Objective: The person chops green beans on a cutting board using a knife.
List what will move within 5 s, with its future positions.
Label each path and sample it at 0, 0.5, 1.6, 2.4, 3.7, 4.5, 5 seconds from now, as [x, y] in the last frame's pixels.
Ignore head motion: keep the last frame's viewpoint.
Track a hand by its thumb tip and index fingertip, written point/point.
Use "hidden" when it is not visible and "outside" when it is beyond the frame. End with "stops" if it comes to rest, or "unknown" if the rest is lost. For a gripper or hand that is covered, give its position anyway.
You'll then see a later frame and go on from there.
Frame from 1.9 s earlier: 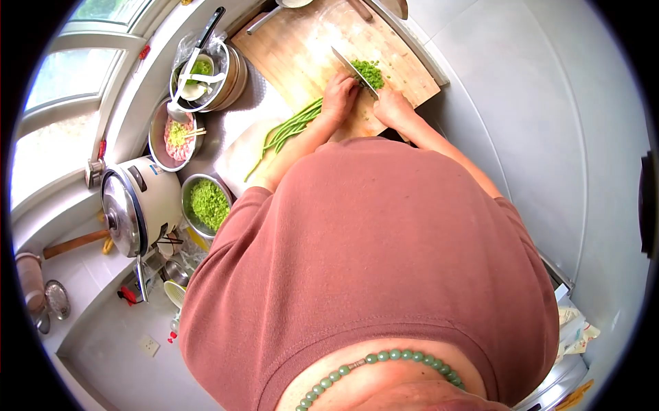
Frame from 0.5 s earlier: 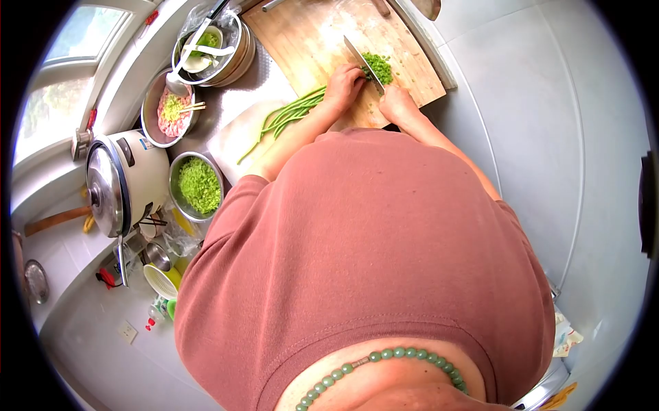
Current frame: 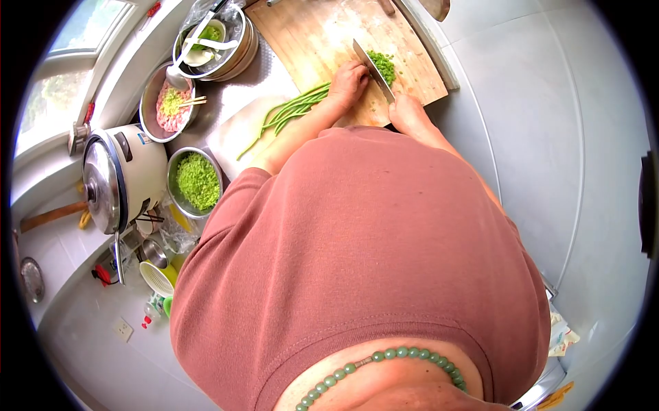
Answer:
cleaver with wooden handle: [377, 74] [369, 67] [370, 67] [366, 64] [363, 61] [370, 68] [364, 62]
right hand: [394, 104]/[393, 101] [386, 96]/[386, 95] [388, 98]/[388, 98] [385, 91]/[384, 88] [380, 88]/[382, 87] [388, 97]/[388, 97] [382, 89]/[383, 88]

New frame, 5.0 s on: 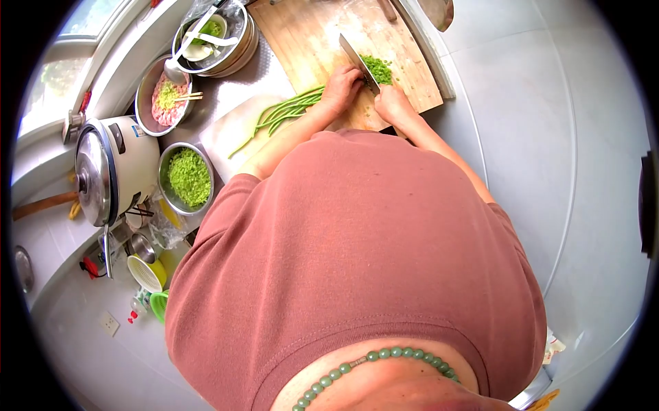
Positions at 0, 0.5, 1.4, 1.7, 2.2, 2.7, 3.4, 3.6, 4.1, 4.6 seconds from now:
cleaver with wooden handle: [362, 67] [362, 67] [367, 75] [359, 67] [360, 67] [361, 66] [359, 67] [361, 65] [331, 80] [263, 135]
left hand: [360, 83]/[361, 78] [358, 82]/[358, 79] [358, 82]/[360, 76] [357, 83]/[359, 78] [315, 70]/[320, 64] [272, 106]/[273, 99] [244, 148]/[241, 141] [254, 141]/[250, 133] [254, 135]/[253, 132] [249, 135]/[249, 133]
right hand: [379, 95]/[380, 94] [378, 95]/[378, 92] [384, 105]/[384, 104] [377, 97]/[378, 96] [378, 94]/[379, 93] [380, 92]/[380, 93] [378, 94]/[381, 97] [381, 93]/[382, 96] [352, 108]/[352, 110] [284, 154]/[283, 152]

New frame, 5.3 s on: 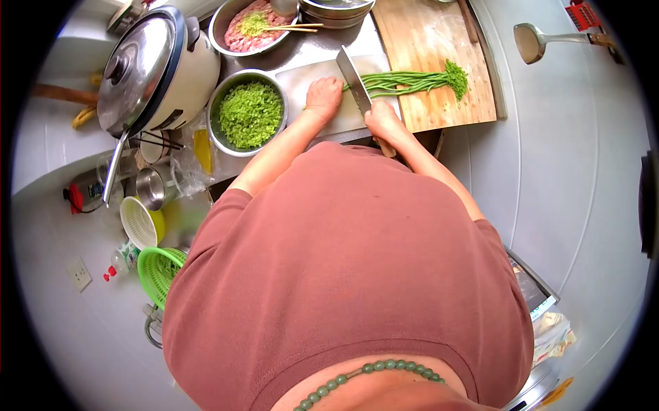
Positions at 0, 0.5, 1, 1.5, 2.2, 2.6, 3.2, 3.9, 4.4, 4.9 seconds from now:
cleaver with wooden handle: [356, 84] [385, 75] [468, 83] [467, 81] [463, 81] [459, 80] [454, 74] [460, 82] [451, 74] [453, 75]
bunch of long green beans: [398, 83] [398, 83] [385, 80] stops
left hand: [338, 91]/[336, 90] [349, 79]/[347, 76] [442, 73]/[441, 72] [444, 78]/[445, 73] [446, 79]/[448, 77] stops
right hand: [367, 114]/[367, 117] [396, 107]/[394, 106] [472, 110]/[468, 116] [477, 109]/[471, 111] [471, 108]/[469, 109] [467, 107]/[465, 109] [462, 101]/[460, 102] [469, 109]/[466, 110] [461, 101]/[459, 103] [462, 101]/[460, 100]

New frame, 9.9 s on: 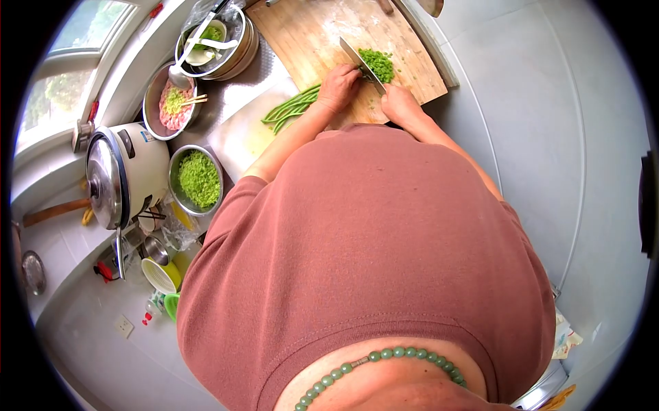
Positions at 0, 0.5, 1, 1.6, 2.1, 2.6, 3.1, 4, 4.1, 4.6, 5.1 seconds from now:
left hand: [357, 82]/[360, 75] [357, 82]/[359, 74] [359, 86]/[360, 75] [357, 80]/[357, 75] [357, 80]/[359, 72] [358, 81]/[360, 71] [356, 83]/[359, 73] [358, 80]/[359, 74] [358, 80]/[359, 74] [338, 71]/[341, 66] [342, 97]/[338, 85]

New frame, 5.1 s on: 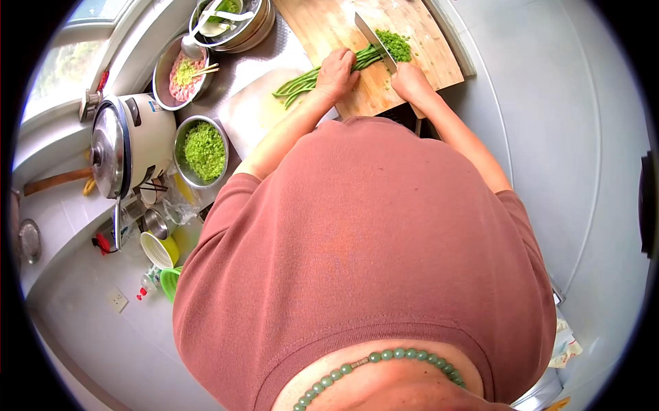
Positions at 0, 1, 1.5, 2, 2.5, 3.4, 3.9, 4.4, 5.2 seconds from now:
left hand: [357, 75]/[354, 62] [373, 61]/[375, 53] stops

